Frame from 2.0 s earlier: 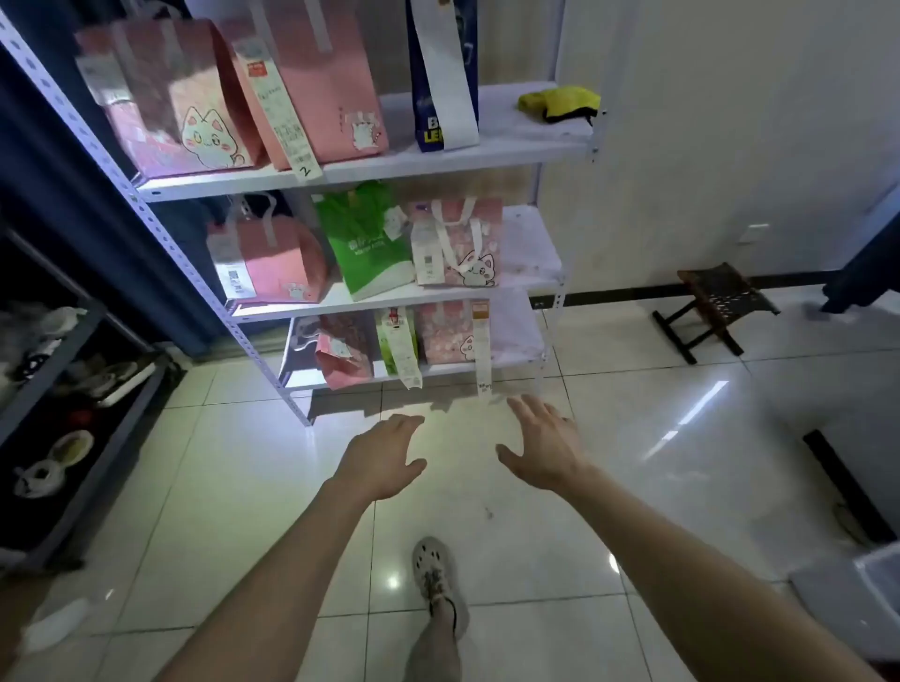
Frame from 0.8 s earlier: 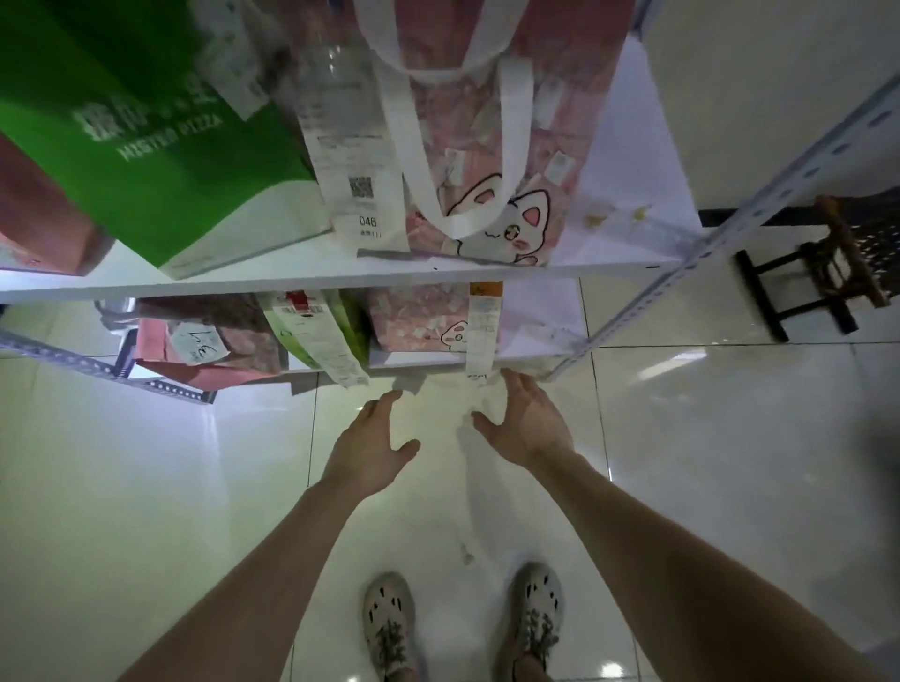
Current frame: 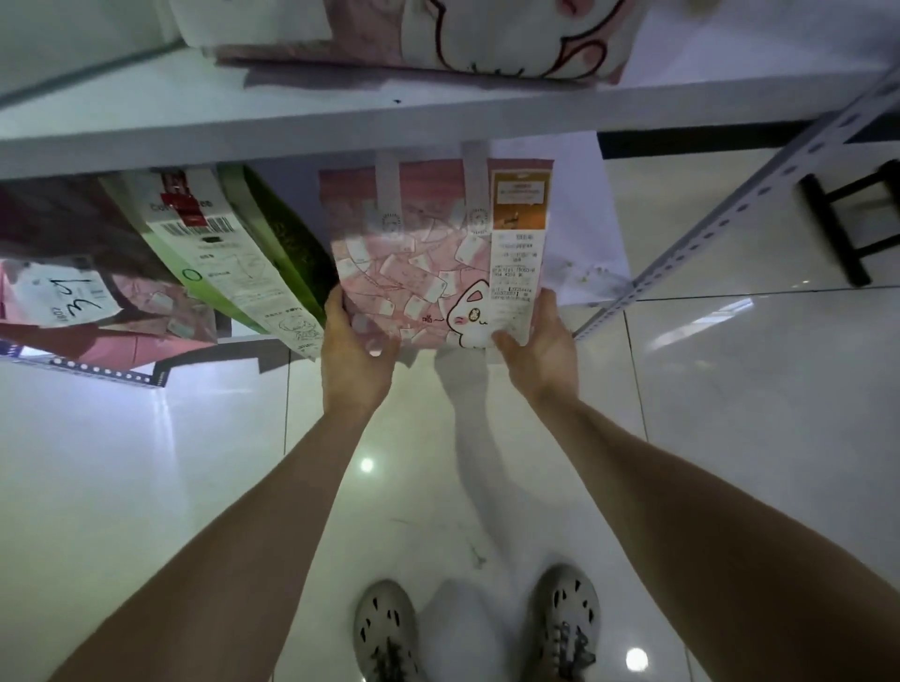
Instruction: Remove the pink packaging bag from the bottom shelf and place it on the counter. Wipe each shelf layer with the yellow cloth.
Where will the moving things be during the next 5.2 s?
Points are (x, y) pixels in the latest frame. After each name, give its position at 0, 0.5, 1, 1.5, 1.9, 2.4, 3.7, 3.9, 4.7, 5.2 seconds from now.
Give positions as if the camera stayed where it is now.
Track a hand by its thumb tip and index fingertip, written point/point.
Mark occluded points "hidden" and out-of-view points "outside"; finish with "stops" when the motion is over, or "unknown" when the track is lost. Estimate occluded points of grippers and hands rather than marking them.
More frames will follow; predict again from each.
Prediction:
pink cat-print bag with orange-topped receipt: (433, 256) (455, 421) hidden hidden hidden hidden hidden hidden hidden hidden
left hand: (394, 338)/(344, 285) (383, 508)/(297, 460) unknown
right hand: (502, 333)/(525, 300) (599, 507)/(630, 445) unknown

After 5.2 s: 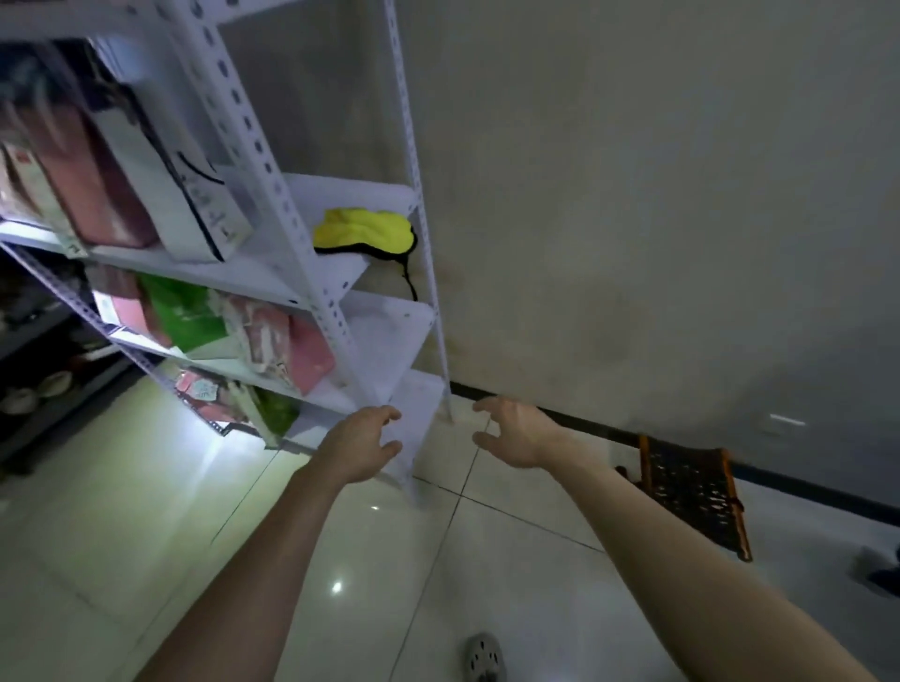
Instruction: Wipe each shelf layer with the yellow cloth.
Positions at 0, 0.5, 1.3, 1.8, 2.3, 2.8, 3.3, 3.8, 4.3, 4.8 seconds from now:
yellow cloth with black trim: (366, 232) (366, 232) (343, 242) (325, 248) (311, 267) (298, 271) (330, 210) (314, 232) (290, 275) (268, 270)
left hand: (402, 441)/(397, 413) (353, 343)/(344, 323) (287, 216)/(229, 216) (274, 209)/(217, 228) (230, 166)/(161, 163) (224, 169)/(167, 173) (222, 170)/(170, 172) (230, 168)/(175, 176) (226, 170)/(169, 177) (227, 166)/(173, 169)
right hand: (474, 433)/(479, 401) (413, 302)/(406, 284) (348, 235)/(336, 214) (315, 244)/(297, 234) (302, 279)/(268, 281) (291, 296)/(254, 295) (316, 219)/(292, 207) (317, 230)/(291, 224) (293, 302)/(267, 304) (284, 283)/(257, 286)

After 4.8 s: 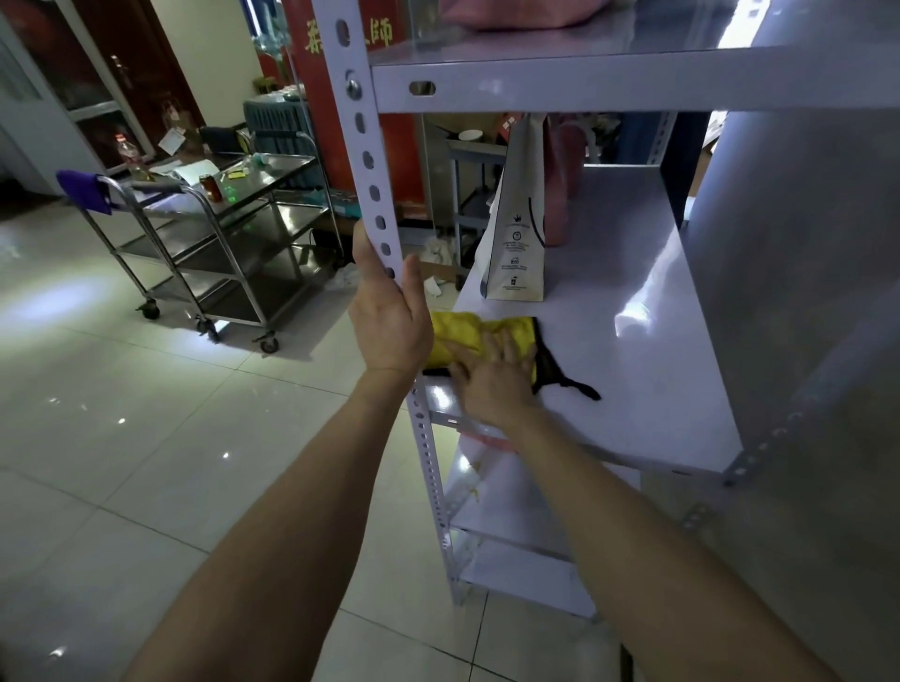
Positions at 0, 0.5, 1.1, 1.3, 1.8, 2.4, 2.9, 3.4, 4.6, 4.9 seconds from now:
yellow cloth with black trim: (481, 346) (661, 365) (625, 376) (648, 342) (571, 412) outside (457, 24) (434, 25) (702, 22) outside
left hand: (399, 252)/(355, 223) (401, 255)/(354, 226) (399, 257)/(356, 230) (400, 262)/(363, 236) (411, 270)/(391, 240) outside outside outside outside outside/(559, 17)
right hand: (455, 368)/(450, 346) (653, 384)/(655, 365) (614, 384)/(618, 372) (622, 349)/(632, 330) (571, 431)/(578, 402) outside (471, 18)/(467, 7) (454, 37)/(423, 17) (748, 4)/outside outside

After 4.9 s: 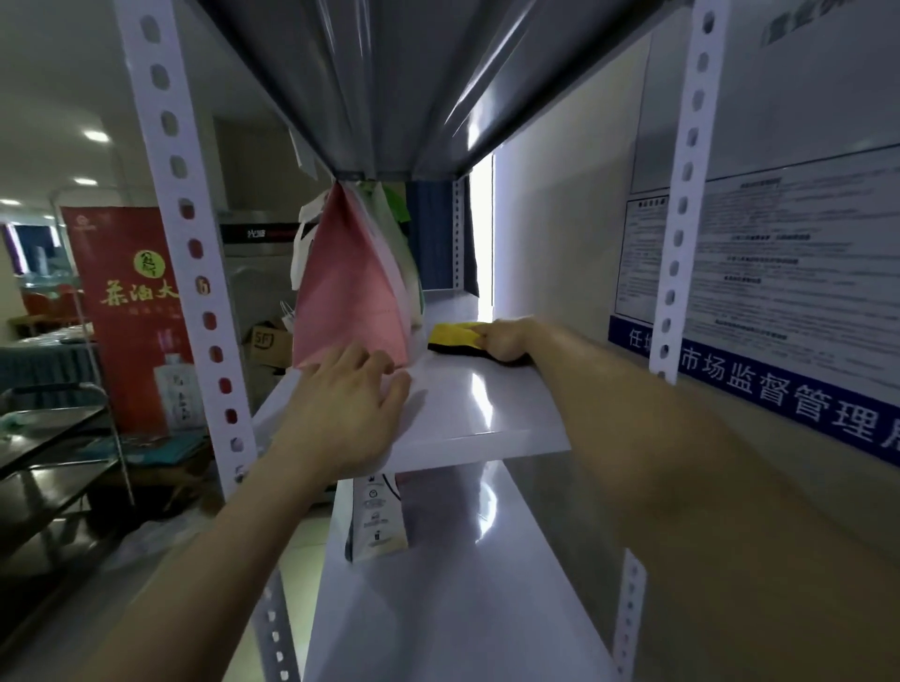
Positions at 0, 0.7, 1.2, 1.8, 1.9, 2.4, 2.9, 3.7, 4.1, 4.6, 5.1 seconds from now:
yellow cloth with black trim: (464, 339) (463, 337) (494, 381) (324, 383) (329, 415) (336, 407) (321, 402) (519, 441) outside outside outside
left hand: (400, 376)/(388, 375) (408, 379)/(391, 368) (405, 375)/(395, 356) (230, 333)/(190, 266) (235, 335)/(209, 272) (226, 337)/(199, 277) (224, 339)/(197, 280) (219, 435)/(181, 386) outside outside outside
right hand: (483, 337)/(475, 321) (473, 334)/(473, 327) (533, 389)/(501, 372) (344, 391)/(305, 365) (365, 419)/(321, 405) (381, 412)/(348, 407) (353, 423)/(320, 394) (546, 505)/(519, 452) outside outside outside

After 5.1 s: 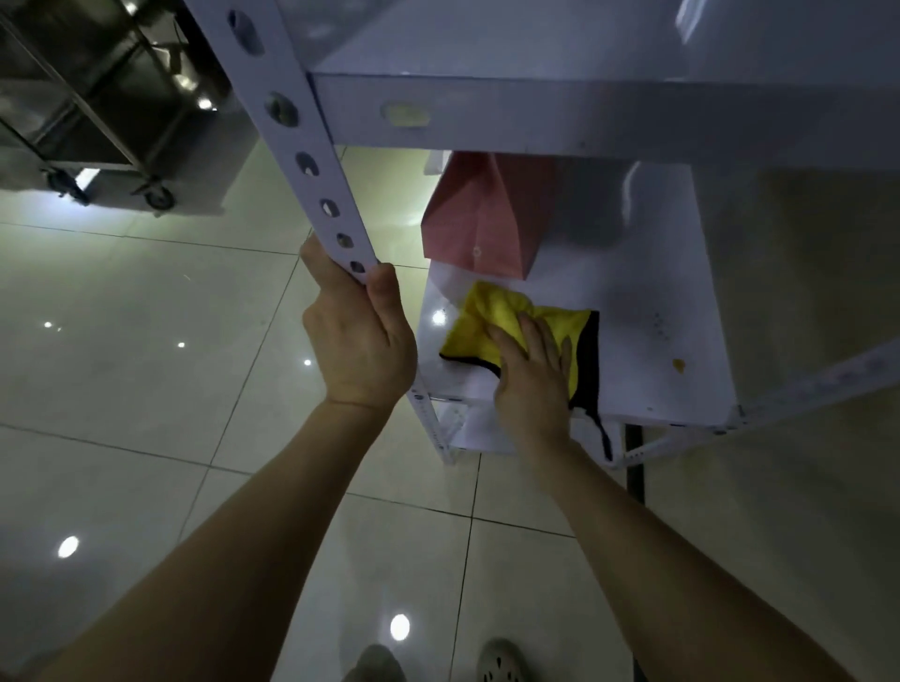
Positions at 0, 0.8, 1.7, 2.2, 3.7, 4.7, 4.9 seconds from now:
yellow cloth with black trim: (515, 337) (462, 307) (608, 372) (646, 337) (655, 257) (485, 346) (584, 361)
left hand: (363, 255)/(335, 233) (366, 251)/(331, 225) (371, 313)/(330, 287) (499, 475)/(515, 375) (510, 471)/(511, 367) (423, 351)/(368, 312) (411, 342)/(387, 323)
right hand: (517, 372)/(499, 327) (447, 347)/(428, 313) (609, 422)/(587, 375) (618, 349)/(629, 316) (621, 268)/(643, 242) (468, 379)/(460, 352) (561, 391)/(566, 362)

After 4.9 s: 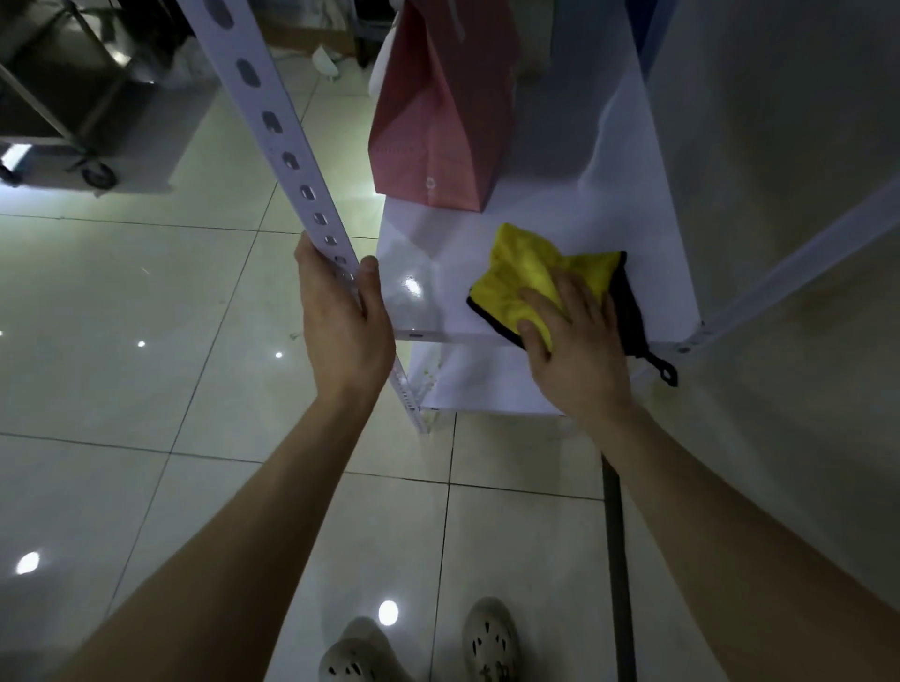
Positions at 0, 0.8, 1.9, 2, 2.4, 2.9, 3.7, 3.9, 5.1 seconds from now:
yellow cloth with black trim: (551, 288) (495, 388) (503, 435) (501, 435) (515, 459) (491, 426) (456, 383) (440, 342) (440, 365)
left hand: (362, 261)/(336, 244) (413, 434)/(391, 386) (452, 470)/(452, 444) (455, 477)/(454, 450) (462, 500)/(458, 468) (435, 457)/(423, 428) (406, 367)/(388, 355) stops
right hand: (529, 320)/(534, 293) (509, 432)/(489, 402) (519, 458)/(513, 434) (520, 458)/(512, 434) (539, 480)/(523, 451) (515, 451)/(502, 422) (443, 407)/(440, 389) (424, 362)/(416, 345) (432, 392)/(417, 370)

